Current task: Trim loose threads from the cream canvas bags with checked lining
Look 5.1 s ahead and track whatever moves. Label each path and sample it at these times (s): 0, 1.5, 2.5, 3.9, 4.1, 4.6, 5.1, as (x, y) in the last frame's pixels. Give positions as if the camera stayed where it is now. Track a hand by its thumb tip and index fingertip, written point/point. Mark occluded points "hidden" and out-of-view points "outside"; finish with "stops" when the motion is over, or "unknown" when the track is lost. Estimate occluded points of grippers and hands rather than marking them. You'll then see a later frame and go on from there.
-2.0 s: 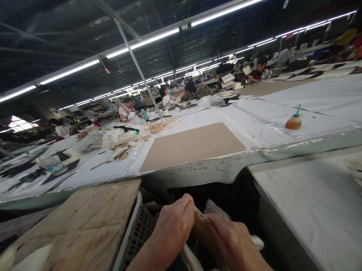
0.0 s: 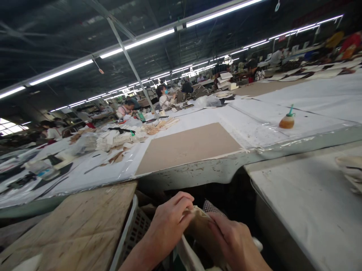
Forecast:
cream canvas bag: (199, 237) (197, 241) (197, 237) (197, 242) (192, 244) (195, 252) (197, 247)
left hand: (188, 211)/(191, 215) (183, 222)/(193, 222) (188, 211)/(192, 219) (193, 215)/(195, 214) (192, 220)/(195, 221) (191, 222)/(193, 228) (181, 217)/(185, 224)
right hand: (212, 222)/(207, 226) (209, 225)/(201, 228) (210, 224)/(203, 230) (199, 217)/(207, 230) (197, 219)/(203, 232) (198, 227)/(206, 240) (201, 219)/(206, 231)

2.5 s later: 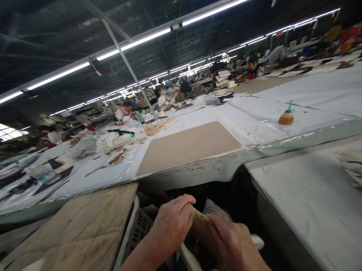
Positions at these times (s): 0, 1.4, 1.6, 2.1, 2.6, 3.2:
cream canvas bag: (199, 237) (199, 242) (193, 244) (197, 252) (199, 247) (198, 250)
left hand: (189, 212)/(193, 219) (194, 215)/(196, 214) (193, 220)/(196, 221) (193, 222)/(195, 228) (182, 217)/(186, 224) (185, 228)/(189, 226)
right hand: (211, 223)/(205, 229) (200, 217)/(209, 230) (198, 218)/(205, 232) (199, 227)/(208, 239) (202, 218)/(207, 231) (209, 232)/(203, 237)

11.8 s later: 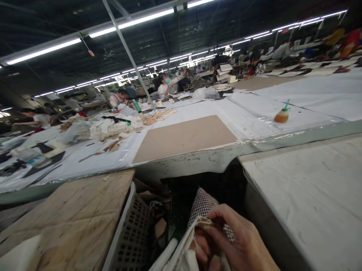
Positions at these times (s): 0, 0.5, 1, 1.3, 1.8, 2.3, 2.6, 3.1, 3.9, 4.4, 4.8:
cream canvas bag: (184, 248) (177, 262) outside outside outside (172, 270) outside outside (175, 263) (179, 250) (190, 244)
right hand: (212, 227)/(209, 230) (206, 235)/(209, 244) (193, 229)/(195, 238) (193, 224)/(194, 231) (191, 216)/(194, 223) (195, 225)/(200, 233) (198, 240)/(206, 250) (199, 226)/(209, 239) (200, 217)/(210, 230) (196, 217)/(203, 230) (199, 216)/(206, 229)

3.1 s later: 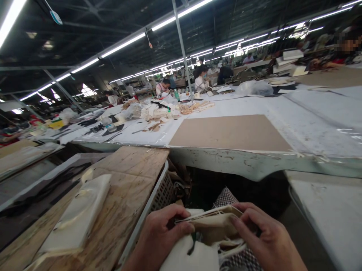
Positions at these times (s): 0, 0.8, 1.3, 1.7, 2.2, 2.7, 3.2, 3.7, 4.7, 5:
cream canvas bag: (203, 241) (206, 235) (211, 228) (220, 228) (224, 233) (226, 229) (226, 231) (227, 228) (216, 236) (215, 240)
left hand: (191, 224)/(189, 223) (201, 219)/(195, 220) (194, 215)/(194, 224) (215, 214)/(210, 221) (231, 219)/(233, 213) (221, 203)/(221, 212) (224, 206)/(222, 214) (225, 205)/(228, 214) (199, 229)/(198, 232) (198, 233)/(193, 234)
right hand: (234, 218)/(241, 234) (236, 210)/(244, 227) (231, 209)/(236, 223) (233, 209)/(239, 224) (234, 211)/(241, 226) (235, 218)/(236, 223) (239, 217)/(242, 230) (243, 216)/(242, 225) (245, 213)/(243, 225) (237, 216)/(237, 228)

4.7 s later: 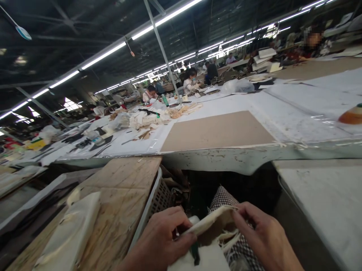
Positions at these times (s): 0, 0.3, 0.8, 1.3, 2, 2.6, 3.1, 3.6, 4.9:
cream canvas bag: (208, 241) (207, 246) (216, 231) (212, 221) (210, 223) (216, 216) (212, 217) (212, 218) (224, 228)
left hand: (191, 237)/(191, 240) (190, 242)/(185, 244) (214, 206)/(211, 219) (207, 178)/(203, 193) (189, 199)/(192, 205) (187, 208)/(191, 213) (192, 201)/(194, 194) (192, 193)/(193, 198) (209, 219)/(209, 218)
right hand: (234, 212)/(235, 224) (227, 216)/(228, 228) (235, 201)/(229, 223) (282, 177)/(261, 190) (237, 235)/(230, 214) (249, 215)/(236, 212) (238, 214)/(227, 210) (239, 220)/(228, 213) (240, 222)/(229, 215)

